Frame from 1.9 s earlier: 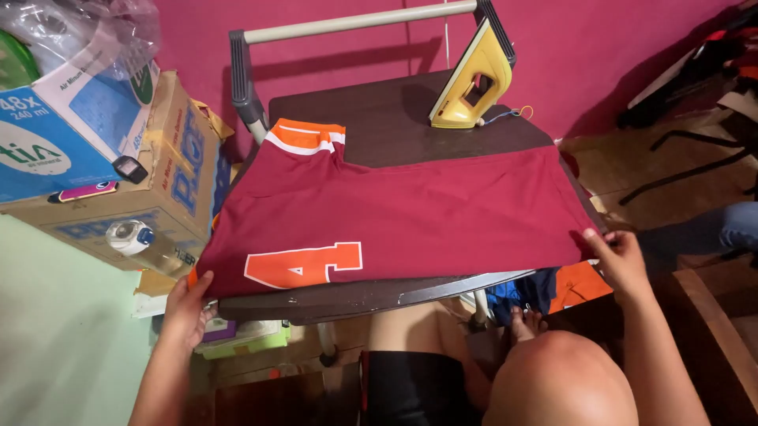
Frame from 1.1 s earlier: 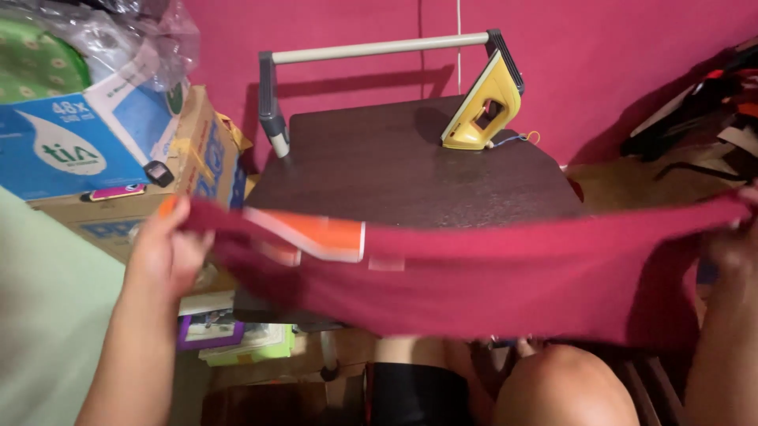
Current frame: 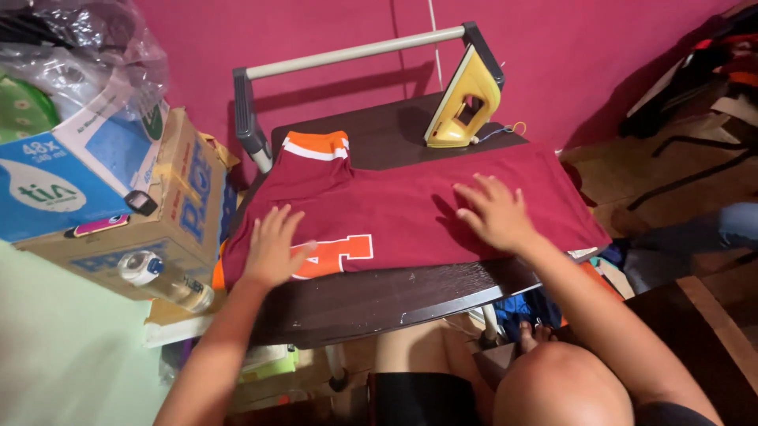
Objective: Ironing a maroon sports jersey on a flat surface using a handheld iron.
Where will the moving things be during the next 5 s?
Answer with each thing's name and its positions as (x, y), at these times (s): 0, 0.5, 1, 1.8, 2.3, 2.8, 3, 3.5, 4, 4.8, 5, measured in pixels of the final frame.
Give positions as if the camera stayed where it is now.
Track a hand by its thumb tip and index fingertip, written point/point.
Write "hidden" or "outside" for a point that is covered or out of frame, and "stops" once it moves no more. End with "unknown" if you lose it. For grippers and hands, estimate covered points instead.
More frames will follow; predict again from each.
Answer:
maroon sports jersey: (397, 215) (407, 237) (405, 246) (387, 239) (393, 236) (396, 236) (396, 240) (396, 240) (390, 206) (387, 231) (391, 231)
yellow handheld iron: (465, 104) (465, 104) (465, 104) (465, 104) (465, 104) (458, 87) (486, 92) (591, 151) (388, 199) (432, 179) (468, 161)
left hand: (310, 249)/(300, 216) (345, 258)/(329, 223) (329, 256)/(306, 229) (362, 300)/(339, 253) (363, 318)/(333, 259) (340, 284)/(336, 254) (356, 301)/(335, 257) (360, 313)/(334, 260) (364, 300)/(364, 276) (364, 314)/(355, 268) (366, 316)/(354, 267)
right hand: (464, 212)/(461, 188) (487, 242)/(486, 213) (476, 254)/(477, 223) (438, 211)/(439, 183) (482, 186)/(476, 164) (479, 107)/(485, 97) (530, 102)/(537, 88) (615, 154)/(638, 130) (391, 225)/(363, 210) (441, 193)/(426, 173) (478, 170)/(473, 149)

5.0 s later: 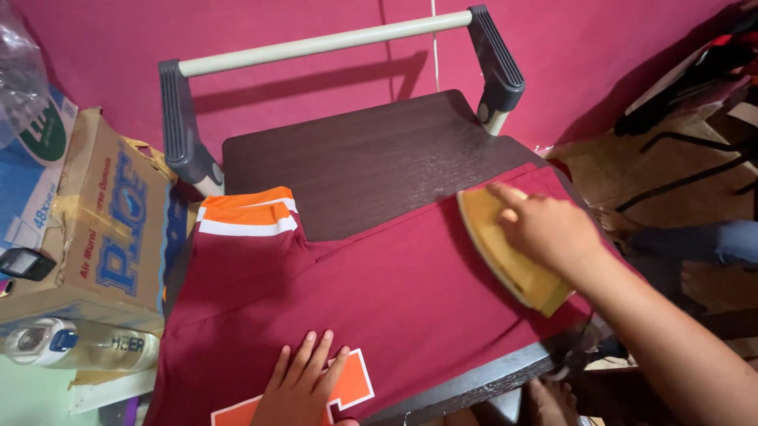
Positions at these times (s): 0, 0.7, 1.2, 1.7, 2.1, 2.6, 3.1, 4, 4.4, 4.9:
maroon sports jersey: (388, 293) (389, 290) (388, 291) (392, 294) (395, 296) (397, 293) (391, 276) (389, 292) stops
yellow handheld iron: (515, 245) (554, 240) (484, 312) (575, 244) (574, 245) (583, 234) (467, 313) (489, 268) (529, 246) (540, 246)
left hand: (361, 420)/(342, 347) (354, 407)/(341, 346) (345, 397)/(337, 344) (354, 406)/(342, 346) (353, 397)/(354, 359) (339, 385)/(358, 357) (363, 420)/(354, 354) outside/(360, 359) stops
right hand: (502, 219)/(492, 187) (549, 218)/(526, 180) (494, 290)/(455, 259) (574, 220)/(564, 184) (567, 219)/(559, 186) (578, 200)/(575, 170) (448, 304)/(424, 272) (481, 267)/(515, 238) (511, 231)/(554, 213) (533, 234)/(569, 217)

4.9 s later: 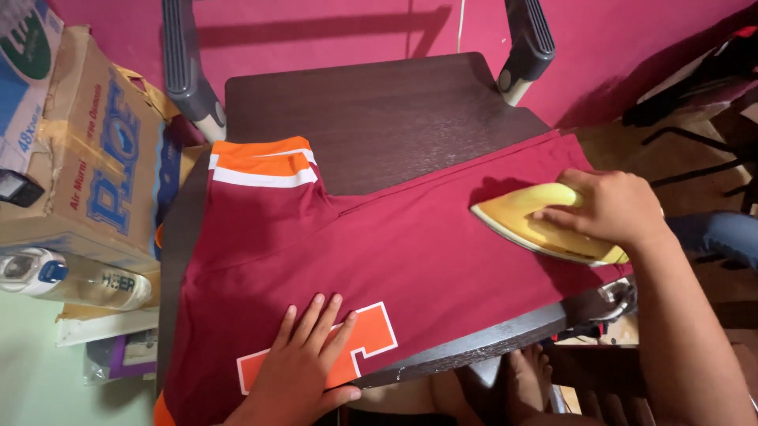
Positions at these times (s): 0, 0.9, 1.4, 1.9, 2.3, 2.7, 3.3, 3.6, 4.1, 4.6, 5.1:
maroon sports jersey: (391, 251) (387, 248) (370, 270) (380, 262) (392, 257) (392, 258) (390, 254) (393, 250) (390, 253) (402, 255) (416, 254)
yellow handheld iron: (545, 222) (508, 233) (440, 244) (454, 237) (470, 231) (473, 236) (470, 260) (449, 278) (468, 238) (588, 205) (381, 307)
left hand: (361, 394)/(354, 315) (371, 393)/(349, 307) (370, 394)/(369, 362) (369, 398)/(368, 363) (337, 339)/(326, 293) (343, 354)/(303, 279) (345, 367)/(307, 283) (347, 369)/(308, 283) (349, 370)/(304, 280) (338, 371)/(319, 279) (287, 345)/(269, 267)
right hand: (539, 210)/(577, 197) (516, 239)/(546, 217) (426, 238)/(458, 213) (443, 232)/(471, 205) (458, 221)/(492, 204) (460, 230)/(493, 207) (469, 271)/(476, 232) (450, 288)/(455, 250) (453, 232)/(488, 206) (574, 177)/(613, 178) (370, 300)/(376, 253)

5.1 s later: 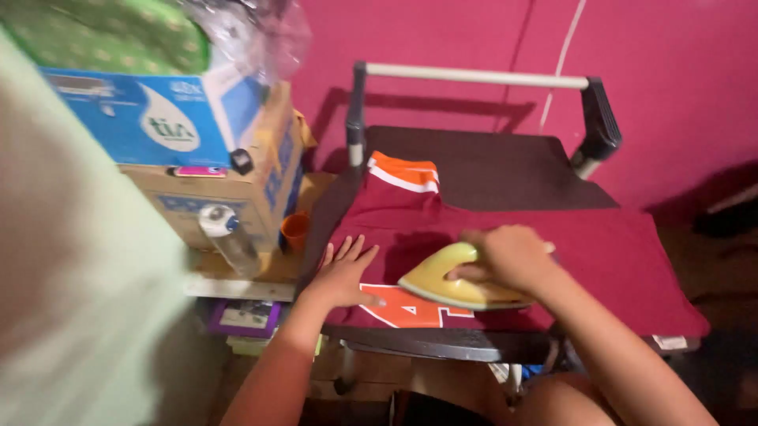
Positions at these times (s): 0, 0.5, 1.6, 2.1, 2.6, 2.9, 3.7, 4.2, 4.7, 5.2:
maroon sports jersey: (491, 251) (499, 255) (470, 249) (478, 260) (496, 257) (485, 255) (479, 256) (491, 254) (516, 257) (493, 258)
yellow handheld iron: (462, 278) (416, 270) (476, 262) (370, 278) (404, 276) (460, 256) (605, 260) (404, 265) (455, 239) (600, 269)
left hand: (380, 297)/(377, 240) (346, 236)/(327, 212) (327, 222)/(314, 224) (313, 216)/(311, 226) (347, 243)/(303, 225) (347, 241)/(305, 223) (346, 238)/(303, 221) (334, 227)/(304, 221) (375, 249)/(363, 220) (373, 246)/(349, 226)
right hand: (456, 270)/(465, 240) (408, 269)/(420, 247) (462, 251)/(476, 230) (358, 274)/(367, 249) (393, 271)/(407, 249) (445, 243)/(464, 227) (604, 232)/(631, 237) (389, 260)/(410, 238) (448, 222)/(472, 212) (600, 243)/(630, 246)

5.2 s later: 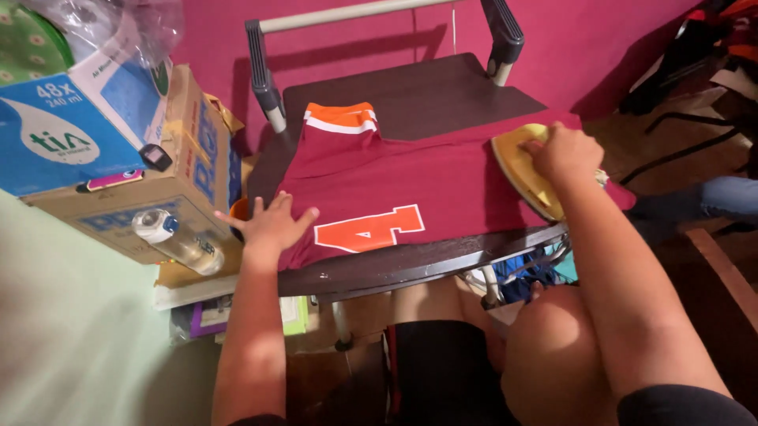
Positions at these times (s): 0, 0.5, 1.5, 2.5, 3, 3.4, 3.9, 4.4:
maroon sports jersey: (432, 186) (408, 192) (398, 196) (401, 197) (396, 197) (403, 193) (405, 195) (397, 203)
yellow handheld iron: (531, 167) (420, 182) (542, 163) (500, 153) (433, 174) (531, 155) (535, 159) (430, 181)
left hand: (314, 207)/(289, 197) (349, 213)/(323, 185) (331, 211)/(305, 184) (365, 234)/(348, 192) (366, 231)/(364, 206) (365, 229)/(364, 202) (367, 249)/(334, 188) (366, 246)/(337, 189)
right hand: (524, 143)/(551, 138) (406, 170)/(433, 156) (534, 134)/(570, 137) (482, 140)/(513, 131) (421, 156)/(443, 145) (524, 130)/(554, 130) (531, 138)/(561, 135) (420, 175)/(439, 150)

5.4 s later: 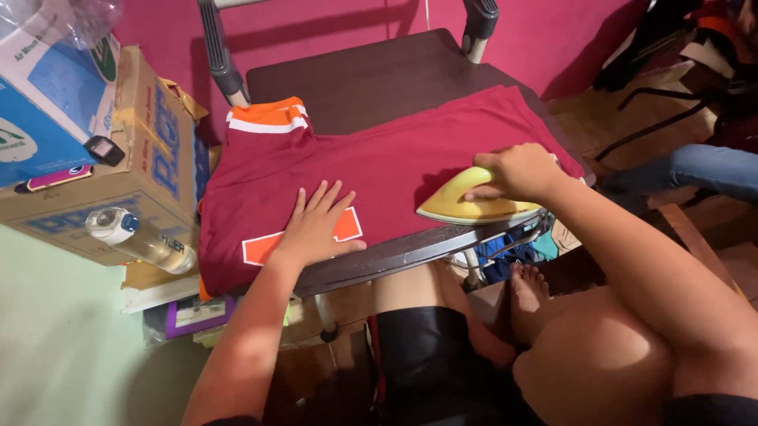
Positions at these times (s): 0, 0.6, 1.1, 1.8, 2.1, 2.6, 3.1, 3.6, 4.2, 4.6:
maroon sports jersey: (379, 180) (374, 170) (387, 167) (378, 178) (383, 180) (383, 181) (397, 170) (386, 183) (391, 179) (391, 179)
yellow handheld iron: (476, 199) (399, 207) (366, 224) (466, 205) (520, 183) (487, 168) (355, 186) (415, 174) (540, 148) (538, 148)
left hand: (365, 249)/(353, 193) (319, 250)/(296, 199) (299, 230)/(289, 203) (312, 224)/(288, 194) (317, 225)/(291, 193) (319, 225)/(297, 196) stops
right hand: (470, 197)/(484, 172) (391, 207)/(403, 179) (355, 226)/(354, 197) (466, 206)/(475, 176) (518, 185)/(542, 156) (472, 159)/(495, 137) (340, 180)/(356, 157) (405, 159)/(426, 141) (543, 114)/(569, 115) (539, 116)/(566, 116)

